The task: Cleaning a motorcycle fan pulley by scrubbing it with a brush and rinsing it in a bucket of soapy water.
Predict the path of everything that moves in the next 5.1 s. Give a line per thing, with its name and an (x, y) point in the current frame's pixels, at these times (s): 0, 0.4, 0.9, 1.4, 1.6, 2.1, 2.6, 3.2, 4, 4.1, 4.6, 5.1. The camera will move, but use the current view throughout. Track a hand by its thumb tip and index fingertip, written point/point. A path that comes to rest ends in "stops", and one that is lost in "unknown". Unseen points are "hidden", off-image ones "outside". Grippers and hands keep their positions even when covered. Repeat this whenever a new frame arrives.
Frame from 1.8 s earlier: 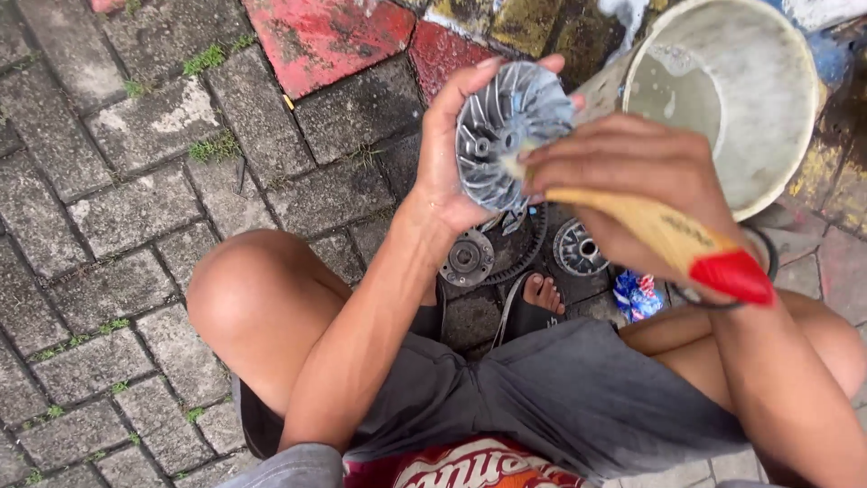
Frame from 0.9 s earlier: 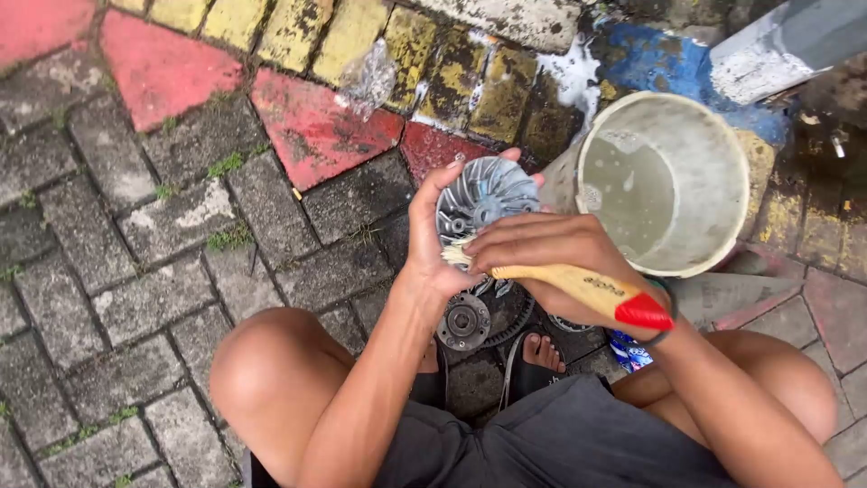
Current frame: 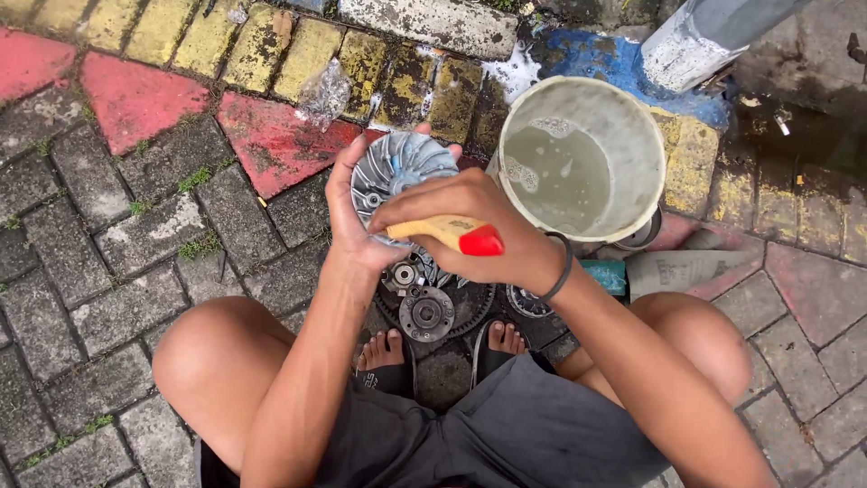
finned metal fan pulley: (402, 187) (402, 200) (440, 207) (437, 198) (451, 199) (437, 193) (435, 189) (443, 187) (423, 185) (424, 180) (404, 173) (407, 168)
wooden paintbrush with red tip: (436, 230) (423, 208) (502, 218) (517, 217) (519, 202) (507, 192) (500, 187) (502, 196) (487, 184) (493, 164) (456, 191) (468, 200)
left hand: (363, 145)/(428, 125) (367, 139)/(435, 131) (387, 159)/(471, 132) (394, 157)/(466, 134) (393, 156)/(478, 134) (389, 145)/(460, 130) (394, 143)/(460, 129) (391, 133)/(472, 124) (371, 136)/(437, 119) (378, 132)/(441, 116) (365, 131)/(423, 118) (365, 126)/(432, 110)
right hand: (413, 232)/(373, 228) (426, 223)/(422, 220) (464, 232)/(440, 219) (486, 222)/(451, 219) (496, 217)/(462, 212) (490, 206)/(459, 195) (486, 203)/(456, 178) (490, 210)/(467, 195) (469, 193)/(428, 148) (469, 180)/(439, 145) (433, 202)/(428, 213) (442, 207)/(441, 223)

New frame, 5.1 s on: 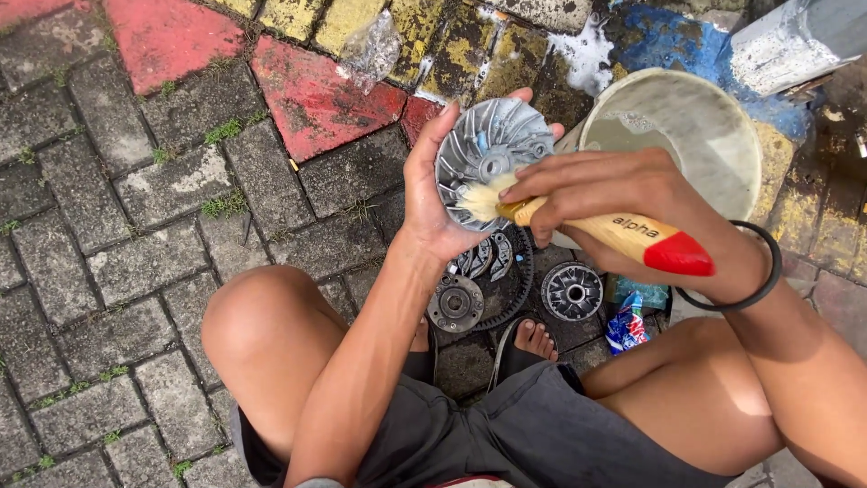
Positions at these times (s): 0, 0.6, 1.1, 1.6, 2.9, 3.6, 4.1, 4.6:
finned metal fan pulley: (493, 163) (497, 171) (492, 171) (490, 174) (492, 174) (498, 180) (495, 178) (488, 176)
wooden paintbrush with red tip: (583, 221) (606, 216) (603, 210) (589, 223) (600, 216) (607, 232) (597, 247) (598, 240)
left hand: (455, 109)/(532, 97) (470, 116)/(543, 104) (461, 114)/(538, 104) (459, 119)/(535, 109) (459, 116)/(532, 104) (465, 120)/(541, 112) (457, 119)/(530, 109) (445, 125)/(533, 123)
right hand: (550, 225)/(541, 241) (576, 232)/(551, 235) (554, 228)/(542, 236) (547, 238)/(531, 240) (554, 225)/(536, 233) (552, 243)/(532, 247) (546, 238)/(532, 257) (530, 227)/(519, 247)

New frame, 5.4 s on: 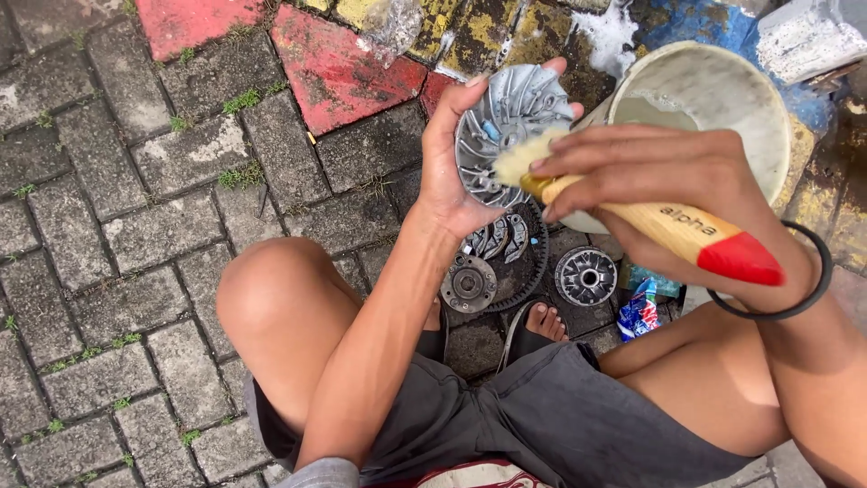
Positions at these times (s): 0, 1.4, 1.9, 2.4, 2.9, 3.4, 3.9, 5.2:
finned metal fan pulley: (512, 136) (537, 148) (511, 133) (504, 136) (512, 125) (496, 120) (494, 127) (484, 137)
wooden paintbrush with red tip: (630, 207) (619, 186) (591, 192) (591, 173) (581, 202) (578, 192) (594, 200) (592, 147)
left hand: (483, 79)/(560, 68) (507, 124)/(521, 121) (495, 143)/(492, 88) (459, 80)/(487, 87) (447, 78)/(514, 99) (439, 91)/(495, 78) (448, 83)/(512, 74) (446, 95)/(505, 64)
right hand: (574, 209)/(553, 216) (583, 195)/(554, 200) (557, 189)/(534, 204) (538, 173)/(527, 180) (538, 191)/(522, 215) (525, 184)/(509, 200) (546, 187)/(523, 202) (532, 159)/(520, 147)

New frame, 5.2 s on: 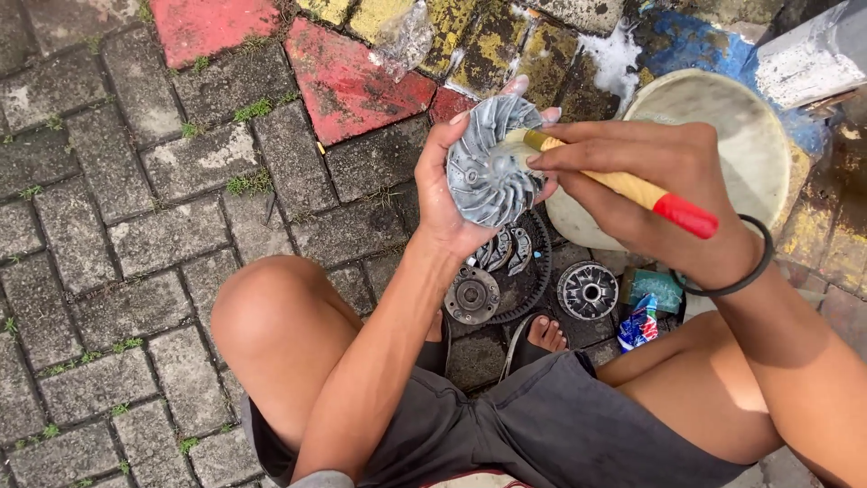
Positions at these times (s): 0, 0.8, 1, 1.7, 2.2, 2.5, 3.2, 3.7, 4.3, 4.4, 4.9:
wooden paintbrush with red tip: (607, 176) (598, 195) (594, 225) (621, 225) (610, 226) (588, 274) (561, 276) (557, 288) (588, 247) (586, 212) (585, 202)
left hand: (462, 119)/(519, 90) (464, 114)/(524, 103) (479, 114)/(553, 108) (470, 106)/(543, 93) (480, 110)/(542, 113) (471, 103)/(512, 102) (466, 101)/(512, 89) (475, 99)/(503, 100) (487, 103)/(505, 100) (486, 102)/(508, 101) (477, 100)/(508, 104)
right hand: (547, 185)/(536, 174) (557, 207)/(536, 219) (552, 221)/(527, 241) (563, 211)/(540, 224) (543, 220)/(520, 222) (528, 240)/(500, 241) (515, 245)/(488, 233) (511, 251)/(491, 238) (526, 243)/(503, 228) (529, 224)/(510, 214) (520, 208)/(504, 211)

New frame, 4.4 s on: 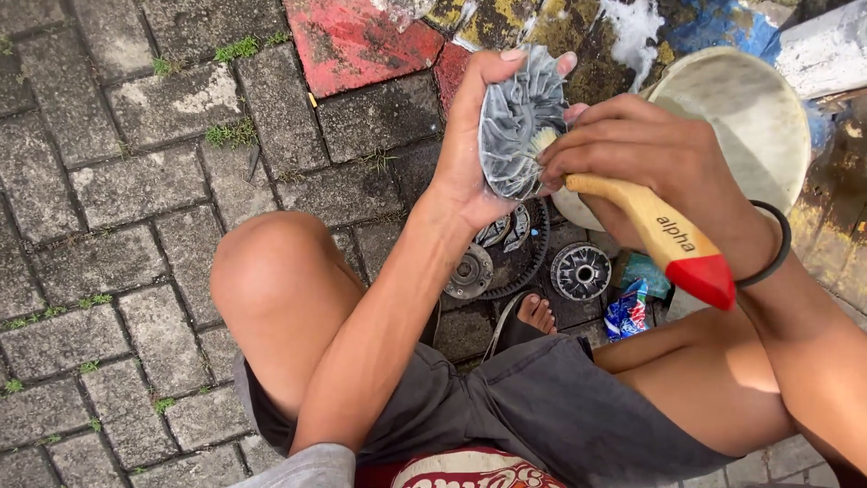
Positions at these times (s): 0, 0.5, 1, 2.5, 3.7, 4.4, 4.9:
finned metal fan pulley: (523, 123) (514, 121) (514, 126) (517, 101) (509, 106) (534, 132) (531, 121)
wooden paintbrush with red tip: (626, 198) (629, 187) (644, 197) (651, 189) (674, 180) (718, 187) (678, 224)
left hand: (516, 59)/(539, 61) (507, 57)/(538, 65) (504, 43)/(528, 72) (499, 49)/(546, 57) (476, 41)/(558, 48) (504, 57)/(605, 94) (502, 40)/(579, 53)
right hand: (559, 207)/(538, 194) (554, 189)/(532, 190) (564, 191)/(545, 192) (577, 181)/(554, 179) (581, 161)/(556, 167) (600, 177)/(582, 187) (610, 205)/(582, 200)

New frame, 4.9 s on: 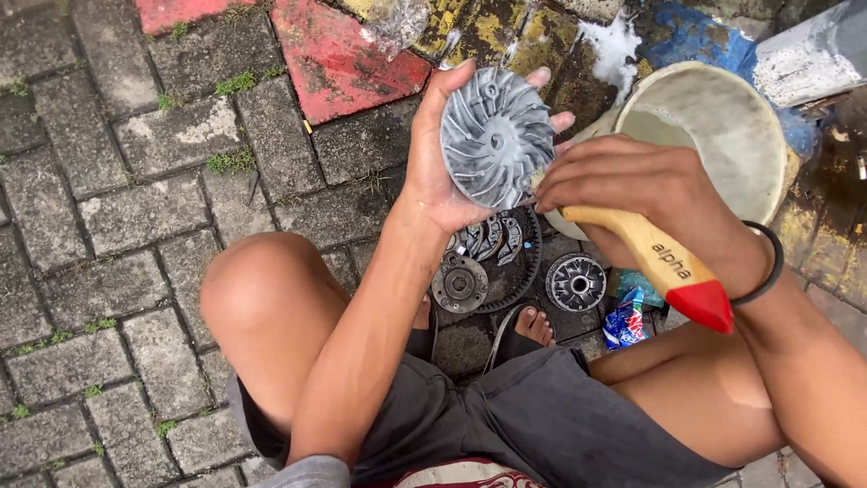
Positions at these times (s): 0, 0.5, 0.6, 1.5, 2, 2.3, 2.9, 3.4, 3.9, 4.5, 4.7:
finned metal fan pulley: (497, 140) (478, 131) (471, 131) (502, 115) (504, 130) (507, 131) (519, 136) (511, 134) (518, 135) (511, 150) (505, 143)
wooden paintbrush with red tip: (626, 228) (604, 216) (608, 197) (652, 129) (674, 265) (634, 275) (630, 240) (619, 250) (647, 265) (624, 262) (652, 264)
left hand: (463, 68)/(537, 76) (433, 58)/(497, 71) (433, 59)/(493, 74) (509, 125)/(534, 90) (512, 113)/(538, 106) (510, 100)/(539, 95) (526, 104)/(550, 105) (505, 92)/(536, 85) (518, 119)/(543, 112) (498, 83)/(554, 101) (485, 69)/(532, 85)
right hand: (562, 213)/(539, 210) (543, 195)/(521, 190) (543, 177)/(524, 179) (548, 170)/(559, 131) (603, 256)/(573, 239) (543, 243)/(527, 253) (564, 228)/(541, 227) (548, 245)/(529, 230) (570, 246)/(547, 244) (558, 249)/(532, 249) (575, 252)/(543, 248)

